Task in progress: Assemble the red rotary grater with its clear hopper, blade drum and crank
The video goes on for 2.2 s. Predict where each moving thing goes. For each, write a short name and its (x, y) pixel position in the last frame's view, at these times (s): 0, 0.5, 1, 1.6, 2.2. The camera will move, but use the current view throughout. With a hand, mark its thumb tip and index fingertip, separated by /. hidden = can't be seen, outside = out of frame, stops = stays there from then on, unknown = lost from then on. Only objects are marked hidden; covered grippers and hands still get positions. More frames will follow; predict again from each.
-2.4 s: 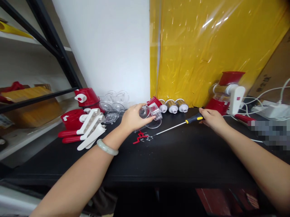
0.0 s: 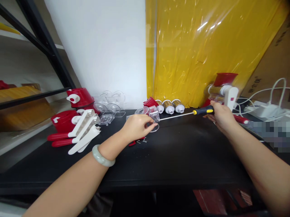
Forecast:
black and yellow screwdriver: (190, 115) (193, 112) (195, 112) (197, 112) (198, 111)
left hand: (156, 124)/(152, 125) (155, 124)/(153, 125) (156, 124)/(155, 124) (156, 124)/(158, 123) (155, 124)/(155, 124)

